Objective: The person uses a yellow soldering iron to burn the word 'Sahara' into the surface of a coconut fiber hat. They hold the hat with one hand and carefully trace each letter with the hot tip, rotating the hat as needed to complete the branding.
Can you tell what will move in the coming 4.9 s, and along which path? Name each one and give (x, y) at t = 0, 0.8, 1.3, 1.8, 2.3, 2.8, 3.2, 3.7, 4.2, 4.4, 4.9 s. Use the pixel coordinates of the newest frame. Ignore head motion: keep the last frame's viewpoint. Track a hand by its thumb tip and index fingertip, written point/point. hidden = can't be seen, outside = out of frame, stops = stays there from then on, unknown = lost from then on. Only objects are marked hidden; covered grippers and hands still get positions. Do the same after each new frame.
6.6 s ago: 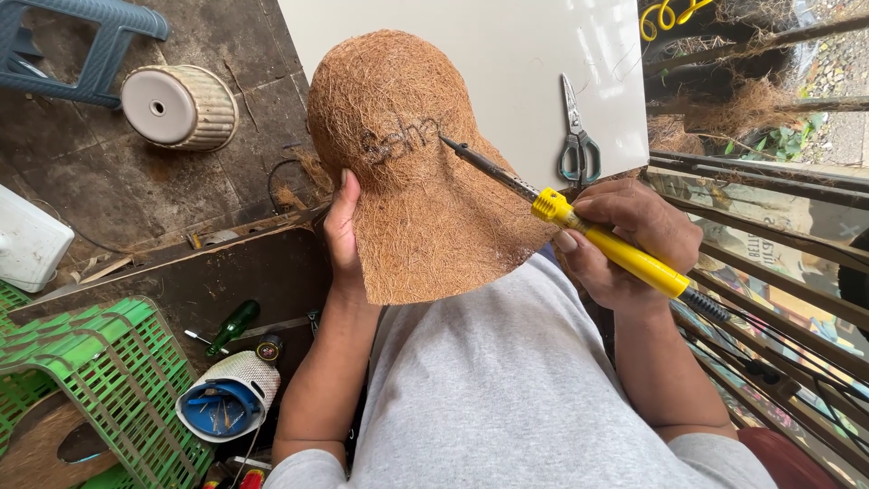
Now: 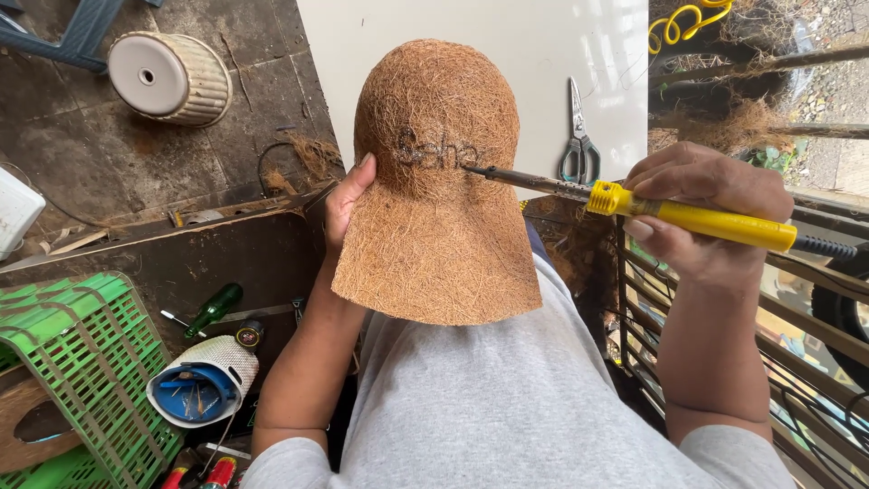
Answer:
coconut fiber hat: (437, 185) (436, 192) (434, 196) (435, 200) (435, 201) (438, 211) (437, 215) (438, 217) (437, 222) stops
yellow soldering iron: (627, 205) (629, 211) (632, 210) (642, 208) (657, 201) (653, 209) (644, 208) (644, 212) (647, 216) (670, 209) (649, 207)
left hand: (375, 159)/(426, 142) (378, 163)/(421, 143) (380, 163)/(419, 143) (381, 162)/(417, 139) (389, 152)/(416, 141) (394, 155)/(426, 145) (396, 159)/(433, 152) (397, 161)/(439, 159) (397, 166)/(436, 161) stops
right hand: (628, 215)/(646, 199) (629, 222)/(649, 204) (632, 220)/(652, 204) (647, 219)/(663, 199) (668, 216)/(683, 192) (661, 228)/(673, 205) (655, 228)/(664, 205) (652, 232)/(661, 207) (660, 233)/(666, 214) (674, 225)/(686, 205) (655, 227)/(668, 205)

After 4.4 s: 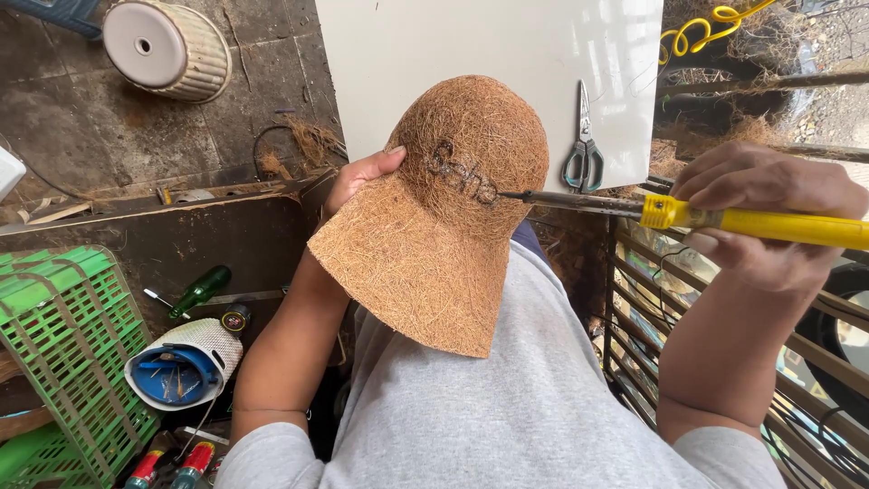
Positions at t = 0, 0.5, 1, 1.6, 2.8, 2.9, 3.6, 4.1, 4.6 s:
yellow soldering iron: (683, 215) (663, 211) (660, 211) (657, 213) (654, 214) (654, 214) (660, 212) (654, 213) (650, 222)
right hand: (686, 230)/(699, 212) (668, 231)/(682, 210) (667, 231)/(678, 210) (664, 233)/(675, 211) (664, 232)/(669, 208) (661, 231)/(671, 210) (664, 230)/(678, 207) (658, 232)/(675, 212) (648, 240)/(669, 222)

